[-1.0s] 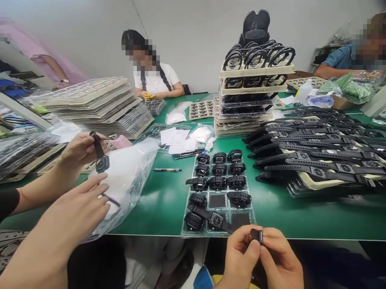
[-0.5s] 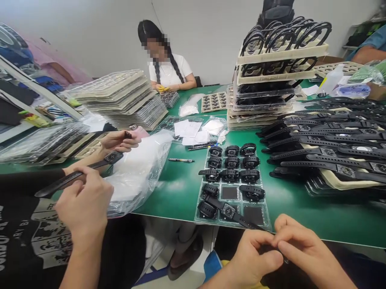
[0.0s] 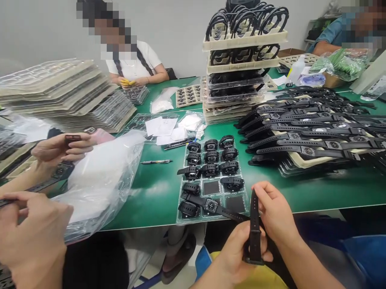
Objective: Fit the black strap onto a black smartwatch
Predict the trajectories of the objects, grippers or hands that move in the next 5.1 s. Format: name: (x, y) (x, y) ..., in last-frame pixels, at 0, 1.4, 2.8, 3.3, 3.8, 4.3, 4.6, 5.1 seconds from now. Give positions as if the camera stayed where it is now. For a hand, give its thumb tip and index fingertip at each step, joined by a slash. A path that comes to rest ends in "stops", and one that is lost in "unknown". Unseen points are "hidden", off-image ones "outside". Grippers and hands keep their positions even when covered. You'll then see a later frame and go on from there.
black smartwatch with strap: (255, 239) (257, 235) (255, 229) (257, 227) (254, 229) (251, 226) stops
left hand: (254, 221)/(264, 228) (252, 227)/(264, 236) (251, 212)/(253, 223) (257, 225)/(253, 226) (256, 227)/(249, 224) (255, 224)/(251, 219) (253, 224)/(251, 221) (252, 226)/(247, 223)
right hand: (254, 184)/(253, 194) (257, 188)/(250, 187) (259, 198)/(256, 214) (256, 204)/(255, 217) (255, 233)/(248, 217) (253, 229)/(245, 212) (255, 230)/(244, 210) (254, 232)/(249, 214)

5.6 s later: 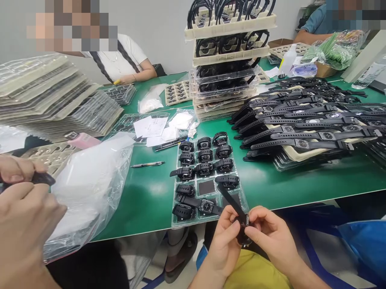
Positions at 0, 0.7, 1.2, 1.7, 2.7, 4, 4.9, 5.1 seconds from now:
black smartwatch with strap: (242, 225) (249, 226) (256, 224) (252, 229) (250, 233) (249, 227) (254, 231) (253, 233)
left hand: (240, 221)/(241, 217) (248, 229)/(249, 225) (253, 232)/(259, 228) (258, 233)/(256, 229) (252, 231)/(243, 228) (252, 235)/(244, 222) (229, 235)/(223, 236) (228, 233)/(218, 241)
right hand: (244, 228)/(249, 226) (257, 214)/(250, 214) (262, 214)/(255, 214) (253, 224)/(256, 223) (245, 209)/(252, 224) (256, 231)/(249, 211) (262, 228)/(251, 217) (264, 229)/(252, 220)

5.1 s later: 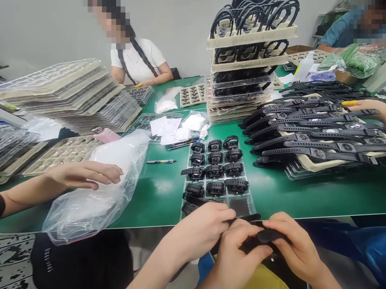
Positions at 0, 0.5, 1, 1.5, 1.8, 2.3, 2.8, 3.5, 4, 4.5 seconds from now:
black smartwatch with strap: (263, 239) (267, 238) (263, 239) (261, 230) (262, 229) (258, 232) (255, 232) (252, 230) (254, 229) (254, 232)
left hand: (237, 236)/(228, 242) (264, 246)/(263, 240) (271, 247)/(269, 234) (264, 237)/(258, 226) (265, 237)/(257, 224) (261, 245)/(252, 224) (261, 242)/(255, 224) (257, 238)/(252, 225) (259, 238)/(255, 223) (261, 241)/(257, 227)
right hand: (273, 237)/(262, 227) (277, 241)/(270, 233) (273, 239)/(266, 233) (268, 233)/(260, 221) (272, 234)/(261, 220) (274, 235)/(266, 233) (270, 235)/(264, 233) (266, 234)/(262, 233) stops

